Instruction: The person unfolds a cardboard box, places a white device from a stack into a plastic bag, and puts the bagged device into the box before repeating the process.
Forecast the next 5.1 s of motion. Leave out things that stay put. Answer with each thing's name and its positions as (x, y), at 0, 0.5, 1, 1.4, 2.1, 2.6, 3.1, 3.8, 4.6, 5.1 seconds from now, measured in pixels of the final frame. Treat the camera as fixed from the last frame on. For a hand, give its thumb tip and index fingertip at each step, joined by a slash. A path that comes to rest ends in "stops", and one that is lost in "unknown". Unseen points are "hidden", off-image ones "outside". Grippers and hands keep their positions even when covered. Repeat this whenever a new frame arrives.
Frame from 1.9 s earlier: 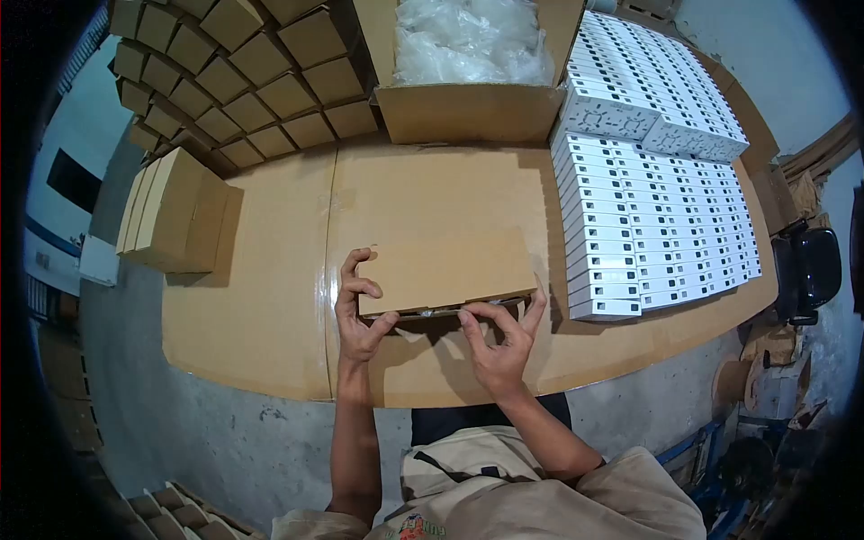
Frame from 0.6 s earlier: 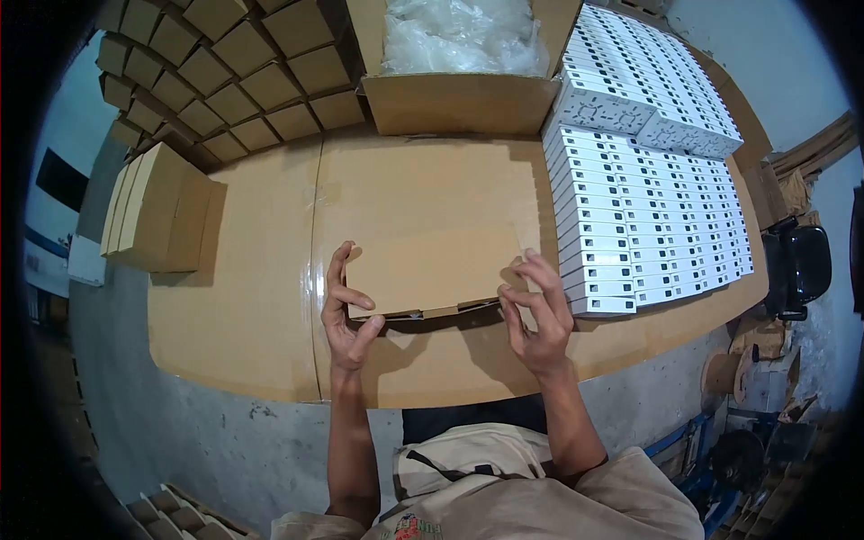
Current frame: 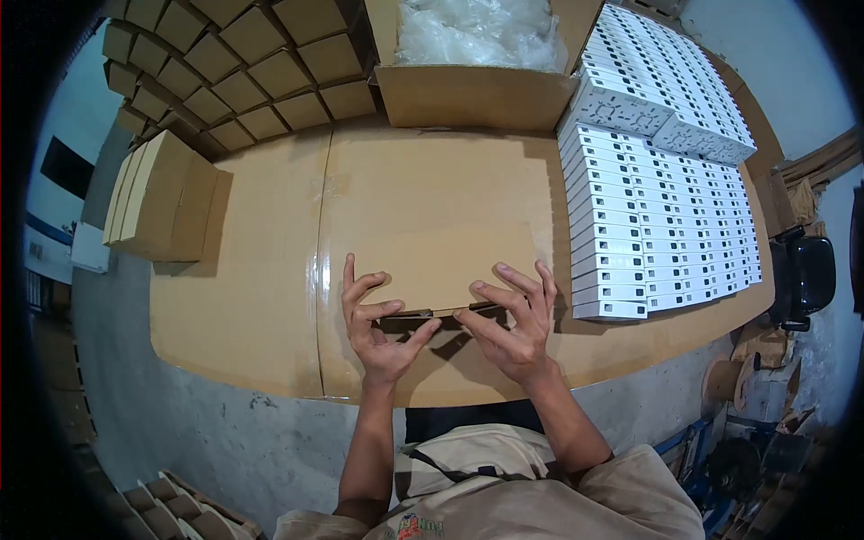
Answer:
brown cardboard box: (445, 271) (446, 271) (444, 275) (440, 271) (286, 209) (202, 205) (198, 201) (198, 198) (165, 198) (165, 198)
left hand: (436, 317)/(397, 307) (430, 316)/(396, 313) (412, 323)/(385, 307) (412, 319)/(377, 278) (295, 265)/(250, 242) (218, 237)/(185, 245) (214, 232)/(179, 244) (211, 229)/(174, 241) unknown
right hand: (469, 323)/(462, 315) (477, 309)/(480, 302) (509, 298)/(516, 296) (517, 304)/(525, 289) (530, 333)/(546, 295) (510, 334)/(532, 300) (521, 334)/(531, 299) (522, 335)/(529, 301) (529, 330)/(542, 304) (529, 334)/(543, 306)

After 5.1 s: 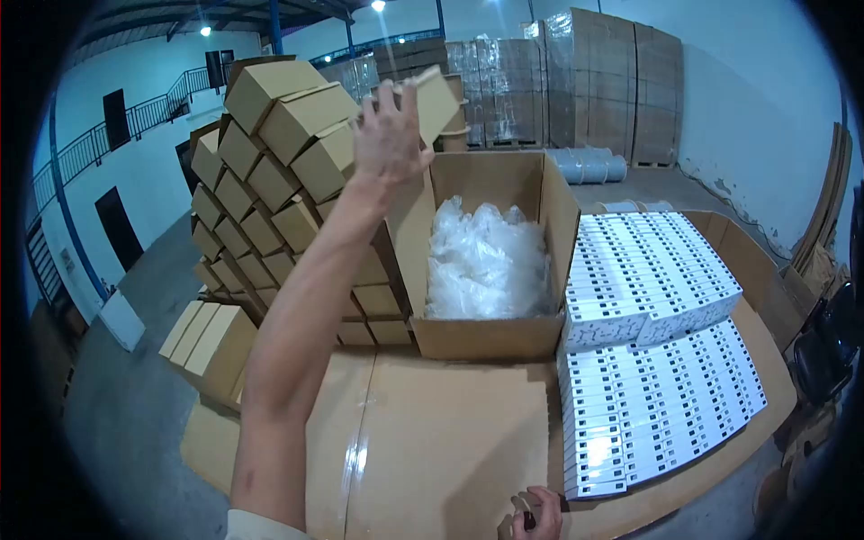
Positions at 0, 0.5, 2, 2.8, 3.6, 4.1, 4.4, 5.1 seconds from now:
brown cardboard box: (419, 111) (396, 364) (413, 426) (406, 431) (388, 413) (379, 389) stops
left hand: (424, 151)/(410, 85) (407, 452)/(382, 439) (362, 472)/(341, 461) (405, 527)/(384, 505) (374, 462)/(396, 450) (401, 433)/(391, 431) (409, 441)/(385, 424) (477, 412)/(470, 398)
right hand: (518, 511)/(530, 492) (478, 442)/(493, 408) (440, 408)/(459, 375) (453, 357)/(457, 364) (444, 416)/(449, 405) (464, 417)/(471, 405) (463, 419)/(470, 407) (572, 409)/(580, 378)

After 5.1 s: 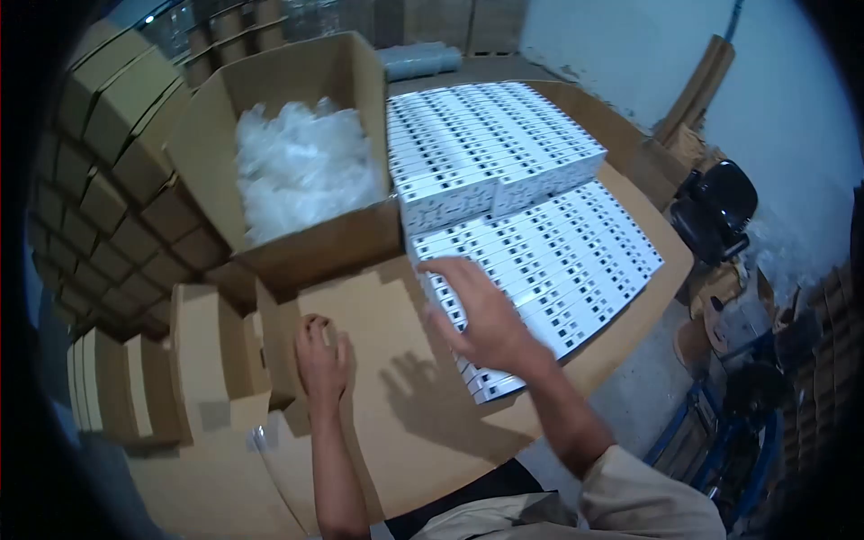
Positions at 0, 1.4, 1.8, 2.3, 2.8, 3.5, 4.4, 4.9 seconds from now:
white square device: hidden (482, 234) (350, 288) (327, 304) (343, 310) stops
left hand: (339, 338)/(326, 324) (332, 333)/(326, 321) (324, 321)/(326, 313) (328, 321)/(309, 297) (335, 329)/(324, 312) (307, 315)/(291, 296) (323, 183)/(317, 182) (297, 154)/(294, 163)
right hand: (433, 306)/(428, 264) (497, 250)/(497, 225) (385, 300)/(381, 274) (357, 320)/(358, 303) (372, 317)/(376, 295) (386, 325)/(381, 292) stops

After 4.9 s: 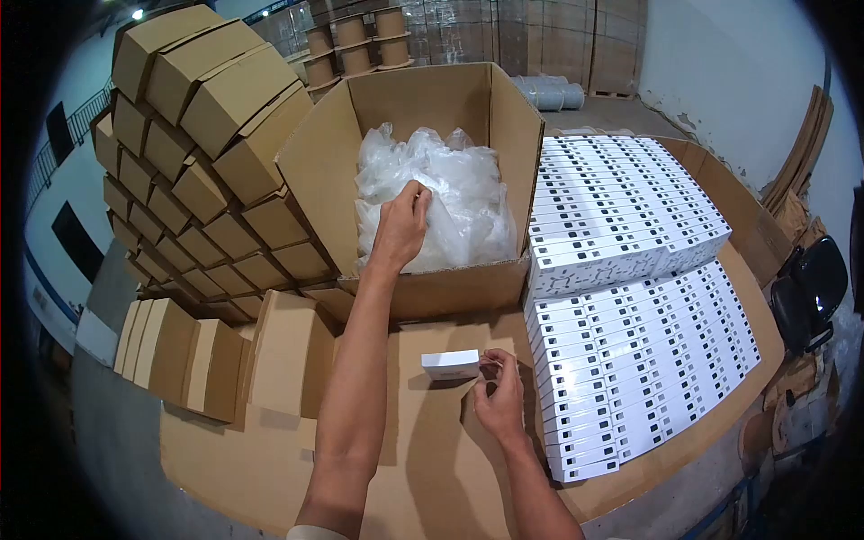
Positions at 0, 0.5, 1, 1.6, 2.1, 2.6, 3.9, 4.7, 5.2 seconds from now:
clear plastic bag: hidden (412, 200) (401, 193) (348, 215) (437, 399) (436, 396) (459, 407) (441, 412) (446, 409)
left hand: (429, 193)/(423, 200) (431, 191)/(409, 208) (427, 199)/(399, 168) (342, 232)/(313, 195) (421, 394)/(425, 382) (392, 377)/(401, 378) (430, 396)/(428, 388) (389, 387)/(398, 390) (407, 387)/(411, 395)
right hand: (482, 380)/(490, 354) (482, 379)/(490, 354) (482, 380)/(489, 354) (489, 381)/(497, 358) (458, 409)/(461, 402) (462, 405)/(473, 403) (499, 391)/(496, 384) (469, 397)/(472, 403) (483, 394)/(480, 402)

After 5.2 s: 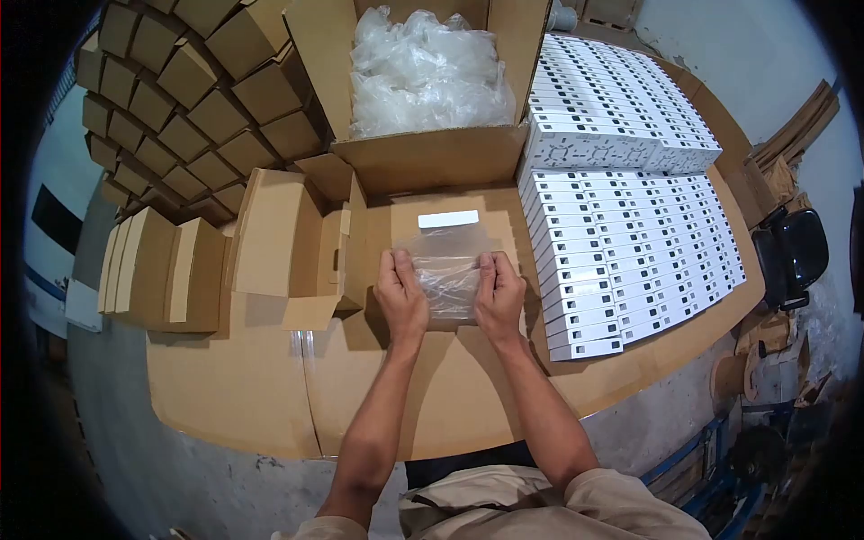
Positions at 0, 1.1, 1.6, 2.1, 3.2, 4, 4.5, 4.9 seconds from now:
clear plastic bag: (445, 275) (449, 293) (440, 272) (432, 276) (437, 271) (438, 280) stops
left hand: (404, 251)/(407, 265) (455, 275)/(438, 260) (451, 281)/(441, 269) (454, 292)/(444, 275) (447, 289)/(432, 277) (448, 290)/(434, 270) (449, 290)/(432, 267) (439, 268)/(431, 256)
right hand: (485, 254)/(481, 267) (470, 269)/(474, 262) (456, 278)/(458, 266) (431, 270)/(432, 265) (476, 232)/(465, 207) (484, 222)/(494, 209) (481, 227)/(484, 214) (479, 228)/(481, 218)

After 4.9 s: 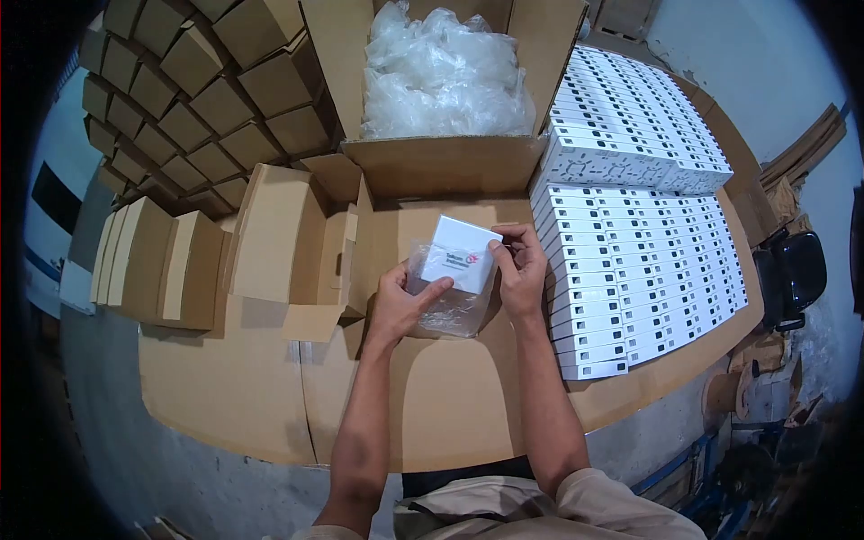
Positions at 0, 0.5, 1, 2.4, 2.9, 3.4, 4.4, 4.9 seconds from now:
white square device: (460, 254) (450, 248) (450, 273) (449, 267) (447, 270) (446, 268) (451, 269) (460, 268)
clear plastic bag: (450, 296) (443, 284) (449, 272) (447, 266) (444, 266) (443, 263) (443, 267) (452, 264)
left hand: (448, 281)/(440, 267) (425, 255)/(430, 254) (410, 247)/(426, 252) (433, 258)/(430, 252) (425, 249)/(415, 259) (424, 243)/(417, 252) (424, 249)/(402, 242) (449, 275)/(457, 262)
right hand: (492, 242)/(495, 232) (463, 263)/(476, 220) (474, 257)/(476, 251) (470, 261)/(467, 254) (472, 256)/(482, 262) (464, 276)/(458, 262) (459, 274)/(466, 254) (464, 273)/(466, 255)

